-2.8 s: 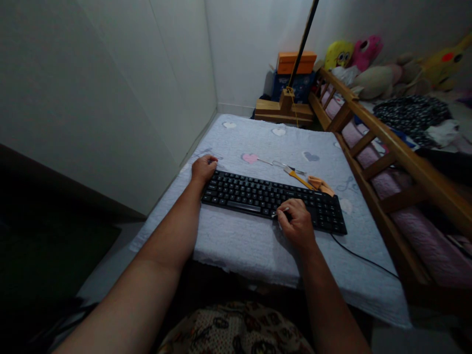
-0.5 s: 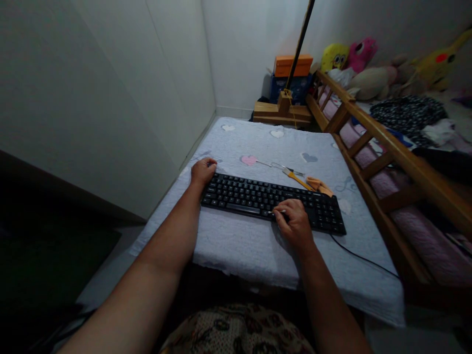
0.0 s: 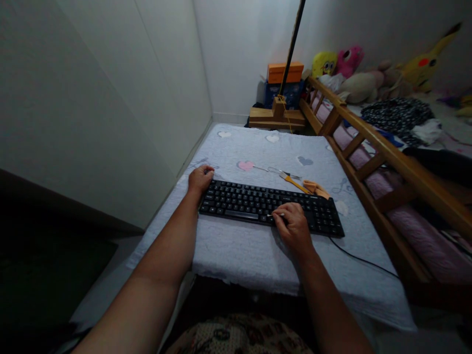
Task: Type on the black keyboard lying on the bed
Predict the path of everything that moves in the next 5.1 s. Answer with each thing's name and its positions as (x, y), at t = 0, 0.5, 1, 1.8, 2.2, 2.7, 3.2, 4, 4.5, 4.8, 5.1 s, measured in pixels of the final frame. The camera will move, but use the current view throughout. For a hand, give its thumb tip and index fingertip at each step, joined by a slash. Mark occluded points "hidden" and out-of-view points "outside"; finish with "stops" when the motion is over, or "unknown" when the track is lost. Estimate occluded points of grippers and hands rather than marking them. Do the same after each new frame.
small dark metal-tipped cleaning tool: (279, 216) (281, 215) (285, 215) (288, 223) (286, 223) stops
right hand: (276, 214)/(272, 217) (278, 213)/(275, 217) (282, 213)/(279, 218) (283, 220)/(281, 225) (283, 220)/(280, 225) (283, 220)/(280, 224) (283, 218)/(278, 219) (283, 216)/(278, 217) (282, 217)/(278, 219) stops

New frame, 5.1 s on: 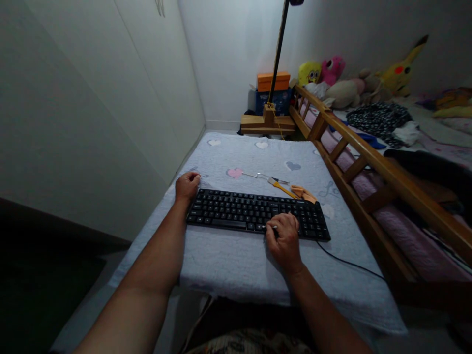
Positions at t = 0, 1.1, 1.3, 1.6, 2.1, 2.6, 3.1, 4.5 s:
small dark metal-tipped cleaning tool: (272, 227) (274, 230) (273, 227) (279, 226) (287, 225) (290, 227) (282, 226) (274, 230)
right hand: (270, 225)/(267, 229) (270, 227)/(267, 231) (271, 225)/(267, 227) (276, 224)/(272, 227) (283, 223)/(280, 228) (286, 224)/(283, 229) (279, 223)/(275, 228) (271, 228)/(267, 232)

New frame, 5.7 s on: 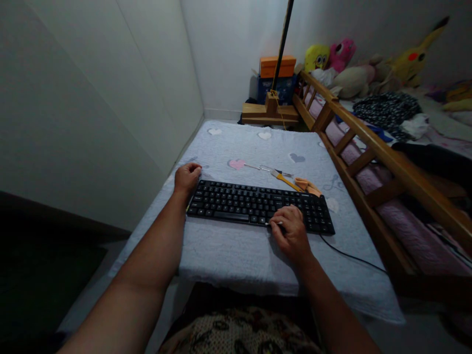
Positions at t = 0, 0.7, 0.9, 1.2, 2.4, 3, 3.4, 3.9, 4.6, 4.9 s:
small dark metal-tipped cleaning tool: (277, 224) (277, 220) (276, 221) (277, 224) (280, 219) (279, 220) (282, 219) (286, 221) stops
right hand: (273, 222)/(270, 226) (274, 218)/(269, 220) (273, 219)/(270, 222) (274, 222)/(271, 225) (277, 217)/(274, 220) (275, 218)/(271, 220) (279, 217)/(275, 221) (282, 218)/(279, 222) (283, 219)/(279, 222) (283, 220)/(280, 225)

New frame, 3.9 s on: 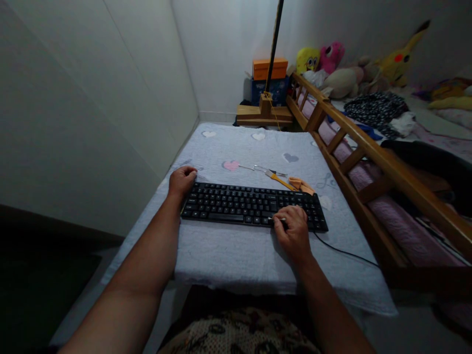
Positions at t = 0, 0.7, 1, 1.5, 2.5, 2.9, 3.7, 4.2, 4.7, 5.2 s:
small dark metal-tipped cleaning tool: (280, 220) (280, 220) (280, 222) (279, 224) (272, 226) (279, 224) (274, 225) (282, 224) (285, 226) (287, 224)
right hand: (277, 218)/(274, 222) (277, 218)/(273, 221) (277, 220)/(274, 225) (276, 221)/(273, 226) (269, 223)/(265, 226) (276, 221)/(273, 226) (271, 223)/(268, 227) (279, 221)/(276, 226) (282, 221)/(280, 227) (284, 220)/(283, 226)

